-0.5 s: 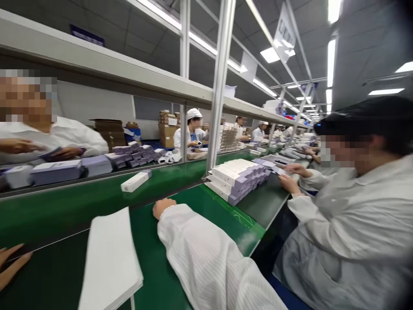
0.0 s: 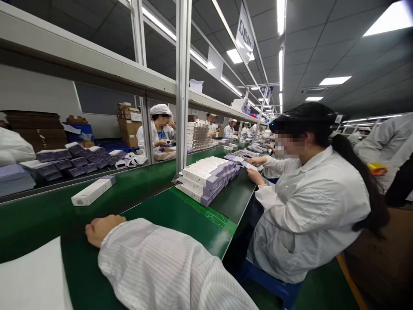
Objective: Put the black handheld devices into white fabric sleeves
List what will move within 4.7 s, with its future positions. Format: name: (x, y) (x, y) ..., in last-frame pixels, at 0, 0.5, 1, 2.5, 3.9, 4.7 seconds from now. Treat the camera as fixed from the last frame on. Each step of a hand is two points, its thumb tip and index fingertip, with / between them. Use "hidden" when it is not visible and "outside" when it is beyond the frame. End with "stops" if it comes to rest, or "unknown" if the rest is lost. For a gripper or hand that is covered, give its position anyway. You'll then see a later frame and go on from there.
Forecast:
white fabric sleeve: (34, 282) (34, 282) outside outside outside outside

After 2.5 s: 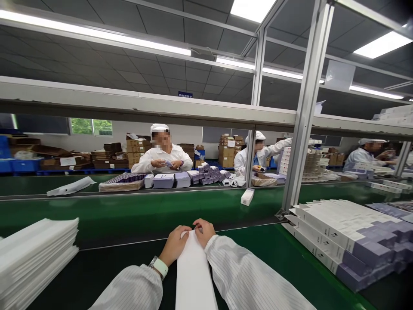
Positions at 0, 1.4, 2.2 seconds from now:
white fabric sleeve: (194, 276) (195, 282) (192, 285)

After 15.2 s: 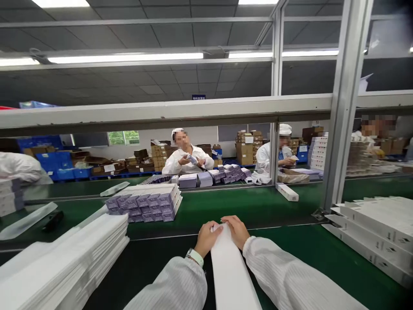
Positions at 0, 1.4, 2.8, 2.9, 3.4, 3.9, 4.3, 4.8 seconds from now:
white fabric sleeve: (230, 271) (231, 275) (232, 278) (232, 277) (232, 279) (232, 281) stops
left hand: (222, 226)/(220, 229) (217, 224)/(219, 226) (220, 225)/(218, 231) (218, 224)/(217, 231) (212, 223)/(216, 225) (211, 223)/(216, 225) (214, 224)/(216, 226) (211, 224)/(216, 227)
right hand: (229, 222)/(220, 220) (225, 224)/(226, 224) (223, 222)/(225, 229) (223, 222)/(225, 229) (227, 216)/(228, 227) stops

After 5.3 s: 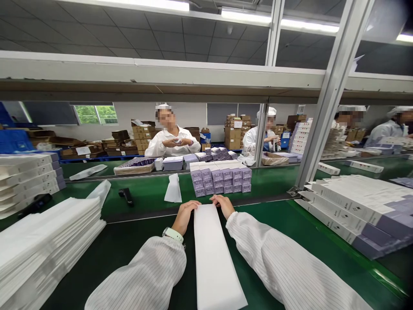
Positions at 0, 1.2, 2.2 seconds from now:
black handheld device: (127, 197) (127, 197) (170, 180)
white fabric sleeve: (214, 254) (214, 255) (207, 249)
left hand: (196, 204)/(200, 207) (199, 205)/(203, 206) (204, 211)/(205, 209)
right hand: (215, 193)/(212, 202) (213, 195)/(214, 206) (176, 184)/(178, 175)

